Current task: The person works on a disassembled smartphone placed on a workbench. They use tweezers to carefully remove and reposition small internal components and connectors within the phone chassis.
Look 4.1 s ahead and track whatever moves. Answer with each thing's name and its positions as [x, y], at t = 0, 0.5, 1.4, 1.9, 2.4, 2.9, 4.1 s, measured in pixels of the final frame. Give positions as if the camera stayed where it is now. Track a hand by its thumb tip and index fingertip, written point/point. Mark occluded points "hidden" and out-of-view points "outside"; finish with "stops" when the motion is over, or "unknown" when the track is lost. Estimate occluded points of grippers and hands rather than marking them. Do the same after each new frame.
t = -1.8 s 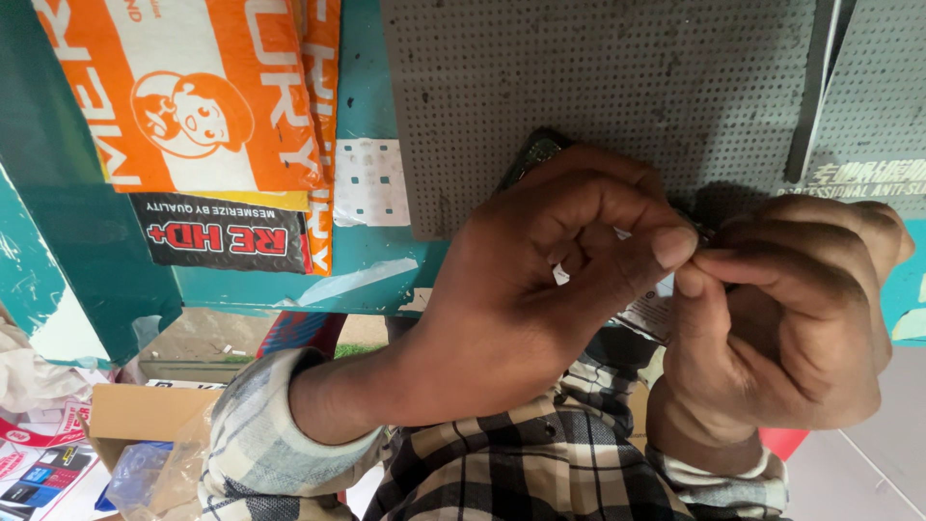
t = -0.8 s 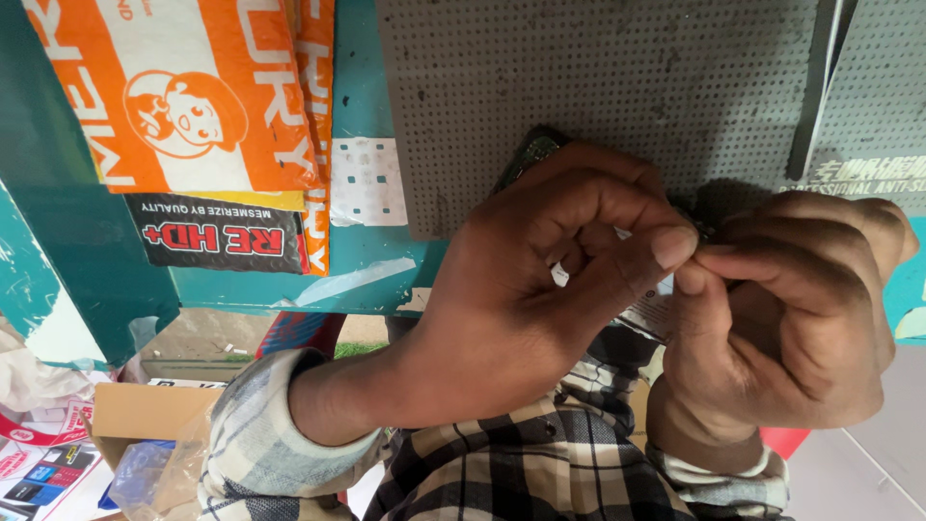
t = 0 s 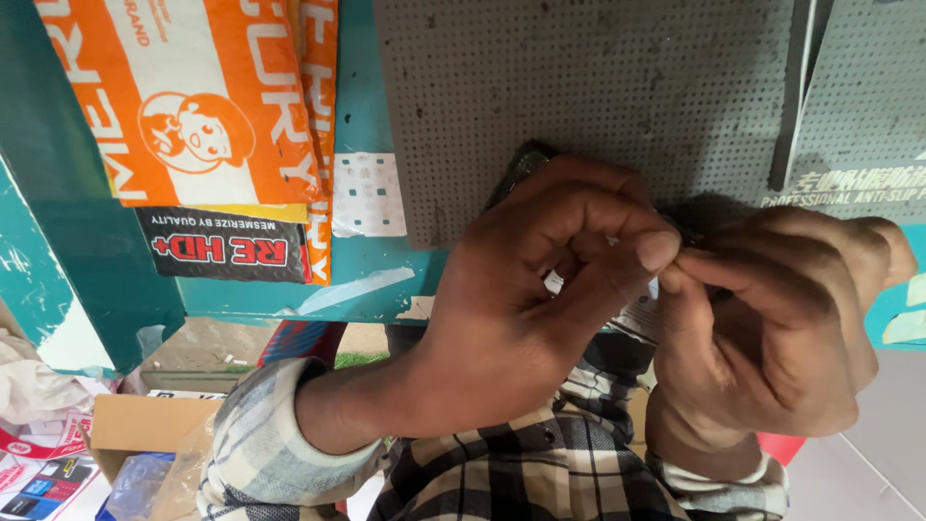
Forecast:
right hand: [648, 249]/[692, 246] [642, 255]/[691, 245] [654, 254]/[689, 256] [653, 246]/[686, 255] [666, 249]/[690, 256] [677, 244]/[689, 259] [664, 247]/[684, 256]

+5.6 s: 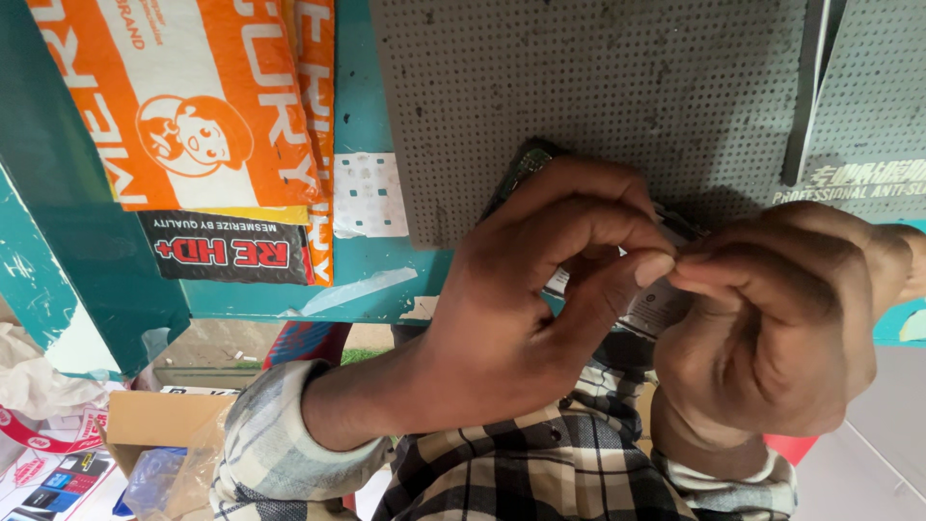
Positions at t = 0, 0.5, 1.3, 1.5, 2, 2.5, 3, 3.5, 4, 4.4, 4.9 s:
right hand: [691, 243]/[690, 257] [693, 237]/[690, 255] [706, 230]/[691, 258] [700, 237]/[690, 257] [705, 228]/[691, 256] [706, 234]/[690, 251] [705, 241]/[687, 252] [708, 248]/[688, 251] [708, 246]/[686, 251] [713, 237]/[692, 253] [706, 230]/[697, 248]

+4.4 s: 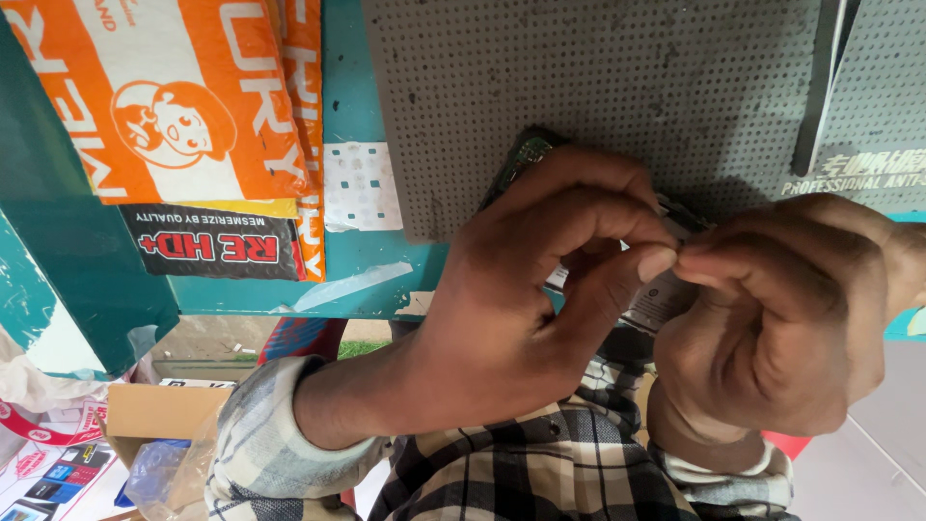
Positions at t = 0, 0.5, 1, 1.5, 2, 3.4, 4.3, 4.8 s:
right hand: [718, 230]/[697, 247] [712, 223]/[702, 242] [713, 220]/[701, 244] [695, 229]/[699, 244] [707, 226]/[703, 241] [720, 222]/[705, 243] [674, 233]/[707, 227] [655, 255]/[707, 233]

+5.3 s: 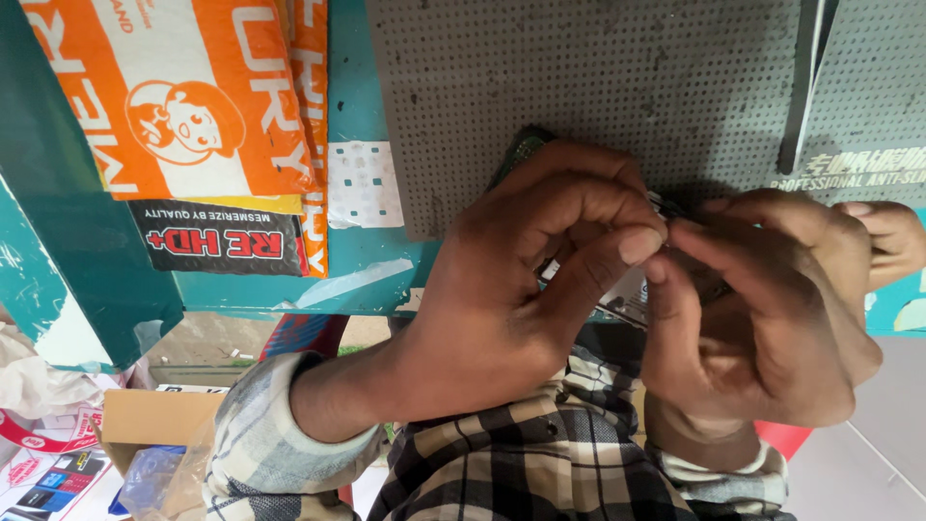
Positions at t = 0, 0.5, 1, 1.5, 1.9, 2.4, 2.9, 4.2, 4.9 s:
tiny phone component: hidden hidden [626, 207] [637, 218] [634, 232] hidden hidden hidden hidden
left hand: [634, 253]/[632, 239] [607, 230]/[619, 217] [608, 224]/[600, 203] [615, 226]/[617, 212] [617, 236]/[614, 227] [624, 231]/[629, 220] [621, 233]/[615, 215] [620, 236]/[614, 214] [604, 218]/[596, 200]
right hand: [641, 259]/[685, 232] [666, 234]/[696, 220] [636, 219]/[656, 210] [635, 222]/[670, 226] [632, 236]/[661, 241] [619, 243]/[648, 227] [616, 239]/[647, 222] [622, 239]/[650, 223] [615, 232]/[638, 223]

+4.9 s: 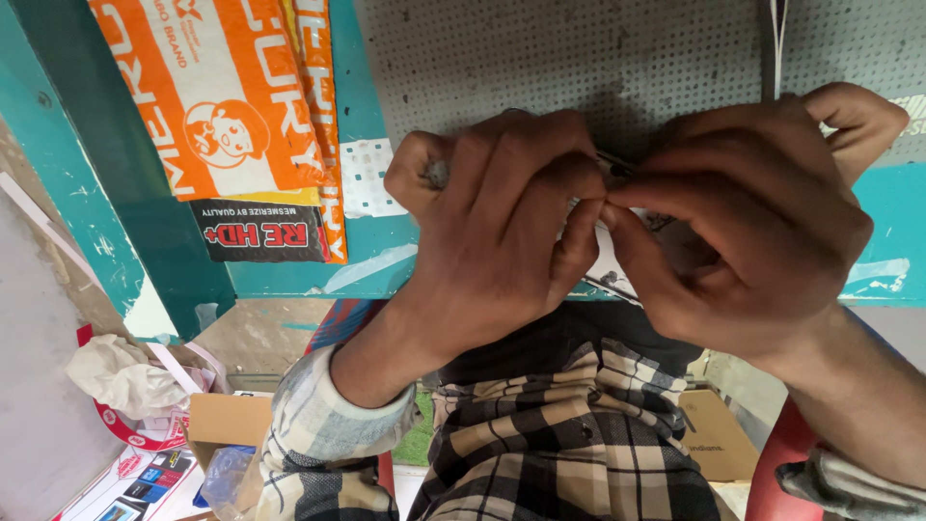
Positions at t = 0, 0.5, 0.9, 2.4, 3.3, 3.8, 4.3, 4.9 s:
tiny phone component: hidden hidden [621, 202] [620, 221] [621, 218] stops
left hand: [597, 193]/[583, 173] [600, 204]/[584, 188] [607, 210]/[599, 182] [611, 220]/[602, 192] [612, 218]/[603, 191] [613, 220]/[603, 191] [612, 219]/[598, 190] [617, 219]/[594, 188]
right hand: [615, 209]/[636, 197] [631, 203]/[648, 206] [622, 202]/[652, 198] [633, 214]/[657, 205] [630, 229]/[656, 210] [630, 227]/[653, 210] stops

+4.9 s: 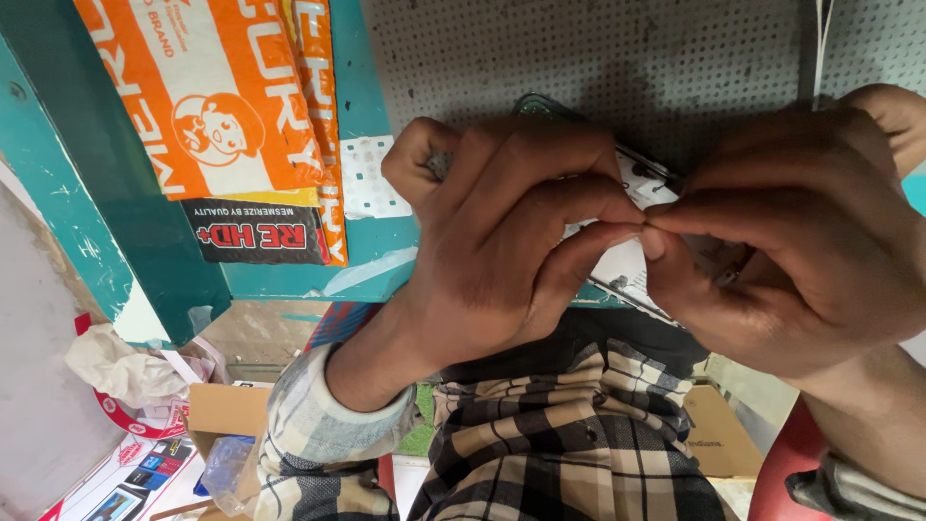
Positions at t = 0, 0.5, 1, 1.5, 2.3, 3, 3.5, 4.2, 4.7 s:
left hand: [640, 229]/[617, 196] [640, 228]/[619, 191] [634, 224]/[613, 192] [632, 226]/[621, 191] [595, 229]/[623, 223] [633, 226]/[621, 201] stops

